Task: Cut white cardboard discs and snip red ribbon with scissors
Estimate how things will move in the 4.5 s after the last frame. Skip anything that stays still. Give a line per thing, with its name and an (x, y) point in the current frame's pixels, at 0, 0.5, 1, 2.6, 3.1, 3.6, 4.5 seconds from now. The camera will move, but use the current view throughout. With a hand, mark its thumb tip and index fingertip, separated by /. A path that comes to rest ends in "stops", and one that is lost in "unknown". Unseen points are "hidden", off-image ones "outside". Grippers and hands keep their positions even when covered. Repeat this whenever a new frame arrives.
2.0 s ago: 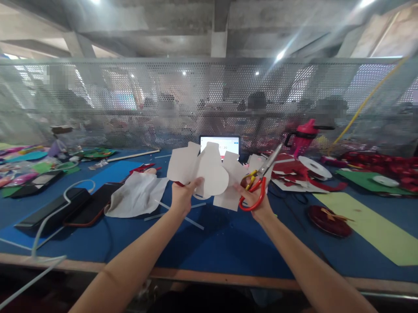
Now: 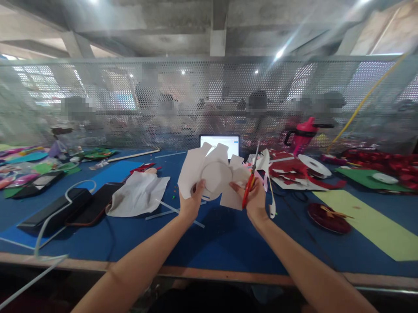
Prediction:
white cardboard sheet with cut-outs: (214, 174) (215, 175) (215, 177) (210, 193) (209, 194) (208, 199) (208, 193)
scissors with red and yellow handles: (251, 178) (251, 179) hidden (239, 178) (237, 179) (231, 180) (248, 173)
left hand: (205, 179)/(199, 171) (204, 179)/(200, 173) (206, 182)/(199, 173) (196, 173)/(193, 180) (194, 176)/(192, 183) (194, 188)/(197, 190) (197, 191)/(191, 188)

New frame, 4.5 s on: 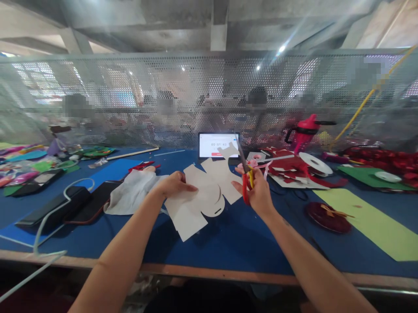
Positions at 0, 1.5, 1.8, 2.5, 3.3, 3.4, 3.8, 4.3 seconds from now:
white cardboard sheet with cut-outs: (206, 191) (191, 160) (192, 161) (194, 162) stops
scissors with red and yellow handles: (246, 171) (226, 201) (225, 202) (224, 205) (228, 208) (229, 210) (229, 210) (233, 209)
left hand: (195, 189)/(188, 187) (188, 169)/(186, 172) (189, 171)/(188, 175) (193, 173)/(193, 173) stops
right hand: (234, 182)/(241, 170) (219, 202)/(223, 207) unknown

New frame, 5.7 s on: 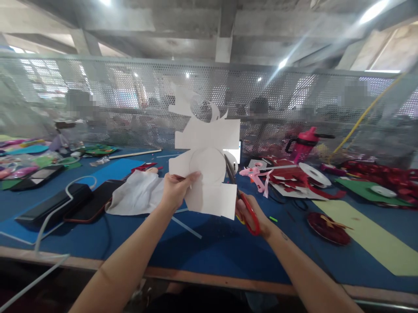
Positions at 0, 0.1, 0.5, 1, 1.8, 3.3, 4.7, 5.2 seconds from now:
white cardboard sheet with cut-outs: (207, 164) (209, 165) (208, 167) (210, 169) (212, 171) (209, 173) (207, 177) (206, 179)
left hand: (200, 174)/(197, 171) (200, 175)/(198, 171) (199, 175)/(196, 170) (200, 177)/(196, 175) (203, 179)/(200, 173) (199, 181)/(196, 174) (197, 184)/(193, 182) (195, 186)/(191, 180)

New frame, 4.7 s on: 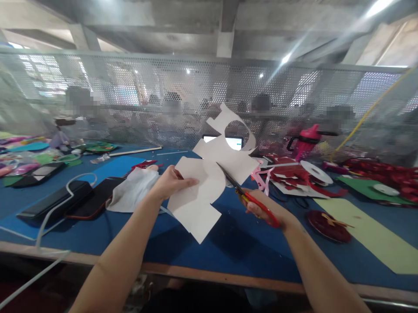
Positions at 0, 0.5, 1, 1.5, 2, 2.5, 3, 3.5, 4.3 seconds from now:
white cardboard sheet with cut-outs: (208, 175) (206, 177) (205, 179) (205, 179) (205, 179) (200, 183) (200, 185) (203, 190) (202, 185)
scissors with red and yellow handles: (242, 193) (242, 195) (242, 195) (241, 196) (238, 196) (243, 199) (249, 203) (242, 203) hidden
left hand: (197, 182)/(193, 180) (195, 184)/(191, 178) (194, 186)/(192, 179) (194, 186)/(192, 180) (193, 185)/(188, 184) (192, 185)/(190, 184) (192, 187)/(191, 184) (195, 193)/(191, 190) (191, 188)/(190, 182)
right hand: (246, 204)/(249, 208) (241, 198)/(250, 208) (242, 206)/(249, 207) (239, 199)/(250, 210) (239, 196)/(247, 212) (250, 194)/(247, 213) (253, 197)/(253, 218) (248, 203)/(247, 217) unknown

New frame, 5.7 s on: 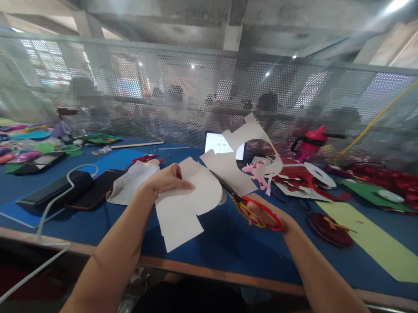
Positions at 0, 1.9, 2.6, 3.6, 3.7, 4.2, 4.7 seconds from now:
white cardboard sheet with cut-outs: (204, 183) (198, 184) (205, 198) (226, 171) (225, 173) (217, 173) (220, 178)
scissors with red and yellow handles: (240, 200) (250, 197) (237, 192) (257, 179) (255, 182) (252, 187) (254, 188)
left hand: (192, 187)/(191, 183) (190, 187)/(188, 185) (202, 196)/(196, 185) (230, 190)/(231, 183) (227, 184)/(228, 180) (221, 179)/(218, 186) (221, 184)/(220, 192)
right hand: (245, 204)/(248, 217) (267, 195)/(256, 216) (221, 198)/(232, 198) (239, 179)/(249, 183) (236, 182)/(246, 184) (234, 186)/(242, 191) (235, 189)/(245, 191)

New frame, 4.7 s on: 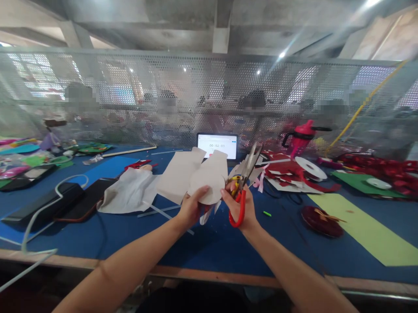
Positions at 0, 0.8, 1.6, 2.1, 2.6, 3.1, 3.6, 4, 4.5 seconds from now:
white cardboard sheet with cut-outs: (208, 180) (187, 168) (173, 164) (179, 168) (187, 174) (188, 176) (188, 176) (187, 174) (187, 172)
scissors with red and yellow handles: (240, 188) (224, 194) (216, 202) (215, 201) (218, 201) (217, 201) (219, 200) stops
left hand: (208, 186)/(209, 193) (192, 172)/(192, 177) (181, 166)/(182, 175) (188, 171)/(189, 181) (199, 180)/(198, 193) (199, 180)/(199, 195) (197, 179)/(198, 192) (197, 178)/(196, 190) (196, 176)/(194, 190)
right hand: (222, 190)/(232, 191) (218, 200)/(221, 208) (215, 206)/(221, 224) (216, 205)/(215, 224) (213, 207)/(209, 202) (215, 203)/(216, 224) (216, 201)/(219, 219) (217, 202)/(223, 220) (218, 201)/(225, 218)

